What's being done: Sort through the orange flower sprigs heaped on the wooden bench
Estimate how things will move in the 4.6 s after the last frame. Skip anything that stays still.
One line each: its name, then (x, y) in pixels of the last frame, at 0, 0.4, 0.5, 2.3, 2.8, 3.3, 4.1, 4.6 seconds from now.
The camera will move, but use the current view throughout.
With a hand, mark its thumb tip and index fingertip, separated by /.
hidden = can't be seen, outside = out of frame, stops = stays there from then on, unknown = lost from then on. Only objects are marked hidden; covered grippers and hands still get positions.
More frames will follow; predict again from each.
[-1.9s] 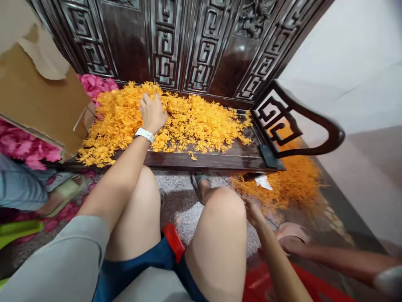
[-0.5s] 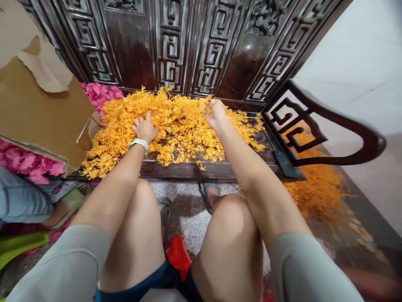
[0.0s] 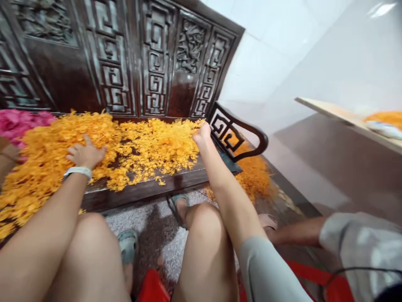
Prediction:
orange flower sprig: (196, 129) (189, 129) (184, 133) (152, 139) (96, 106) hidden hidden hidden
orange flower sprig: hidden hidden hidden hidden hidden (147, 123) (166, 135) (139, 130)
left hand: (108, 146)/(84, 136) (167, 132)/(167, 132) (175, 138)/(172, 137) (155, 135)/(152, 142) (116, 107)/(137, 117) (129, 116)/(127, 112) (158, 130)/(148, 123) (147, 125)/(143, 124)
right hand: (200, 123)/(202, 123) (189, 121)/(190, 123) (185, 121)/(186, 123) (168, 142)/(170, 133) (168, 153)/(165, 151) (148, 144)/(144, 127) (181, 126)/(180, 128) (197, 123)/(192, 132)

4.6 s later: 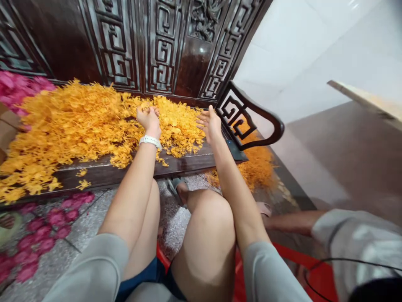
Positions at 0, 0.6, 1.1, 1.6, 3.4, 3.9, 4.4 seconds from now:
orange flower sprig: (146, 107) (195, 115) (196, 135) (193, 151) hidden hidden hidden
left hand: (154, 102)/(150, 101) (193, 111)/(188, 112) (194, 127)/(191, 130) (202, 155)/(201, 150) unknown
right hand: (210, 103)/(203, 113) (189, 120)/(191, 127) (200, 137)/(201, 135) (201, 149)/(200, 147) (195, 126)/(195, 129) (185, 130)/(190, 134) (197, 121)/(201, 127)

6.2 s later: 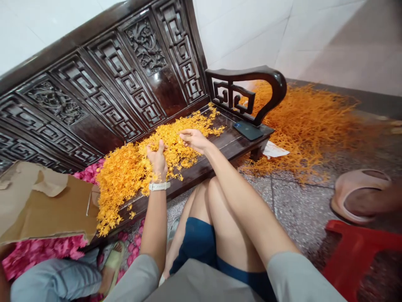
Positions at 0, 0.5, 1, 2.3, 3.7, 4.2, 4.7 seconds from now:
left hand: (163, 138)/(154, 144) (168, 139)/(155, 143) (145, 140)/(136, 143) (164, 140)/(155, 138) (170, 152)/(159, 154) (169, 146)/(162, 144) (161, 146)/(160, 146)
right hand: (178, 136)/(179, 135) (171, 147)/(174, 143) (176, 153)/(175, 154) (166, 138)/(174, 138) (199, 127)/(197, 124) (175, 136)/(177, 137) (173, 152)/(179, 152)

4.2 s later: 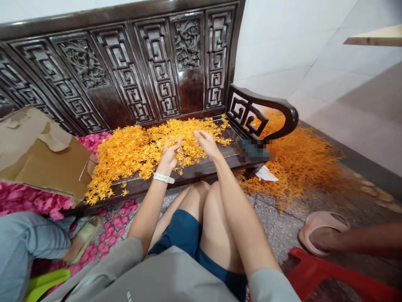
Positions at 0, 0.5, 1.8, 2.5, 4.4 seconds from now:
left hand: (183, 140)/(176, 136) (175, 138)/(174, 137) (187, 140)/(179, 143) (182, 132)/(180, 132) (162, 143)/(160, 142)
right hand: (192, 132)/(191, 134) (187, 147)/(192, 148) (210, 132)/(208, 132) (190, 136)/(189, 135) (163, 145)/(166, 151)

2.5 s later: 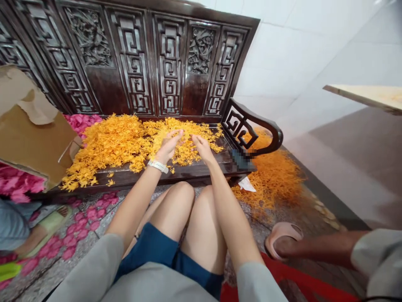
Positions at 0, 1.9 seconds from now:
left hand: (185, 130)/(182, 130) (161, 138)/(159, 136)
right hand: (192, 136)/(189, 135) (160, 139)/(162, 146)

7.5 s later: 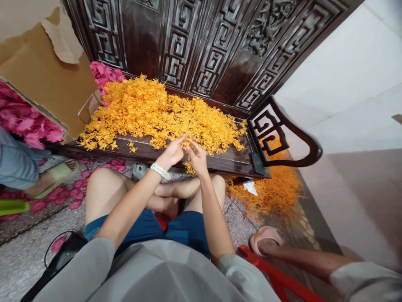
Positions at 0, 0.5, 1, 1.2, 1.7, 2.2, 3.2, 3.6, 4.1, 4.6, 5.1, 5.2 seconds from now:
orange flower sprig: (187, 149) (185, 151) (172, 143) (174, 150) (179, 150) (167, 142) hidden hidden hidden hidden hidden hidden
orange flower sprig: hidden hidden hidden hidden hidden hidden (211, 154) (203, 160) (190, 162) (192, 164) (183, 175) (177, 169)
left hand: (187, 134)/(188, 136) (193, 142)/(185, 138) (175, 127)/(173, 136) (174, 126)/(173, 134) (181, 142)/(175, 149) (169, 125)/(169, 130) (209, 156)/(206, 160) (191, 164)/(189, 167) (179, 166)/(183, 155) (180, 169)/(181, 173) (164, 180)/(170, 184) (158, 177)/(165, 178)
right hand: (187, 146)/(185, 143) (187, 150)/(186, 149) (181, 170)/(182, 173) (200, 144)/(202, 139) (188, 150)/(182, 151) (202, 186)/(191, 186) (215, 152)/(215, 152) (205, 159)/(212, 156) (205, 160)/(208, 160) (210, 151)/(217, 155) (223, 153)/(228, 155) (224, 153)/(228, 153)

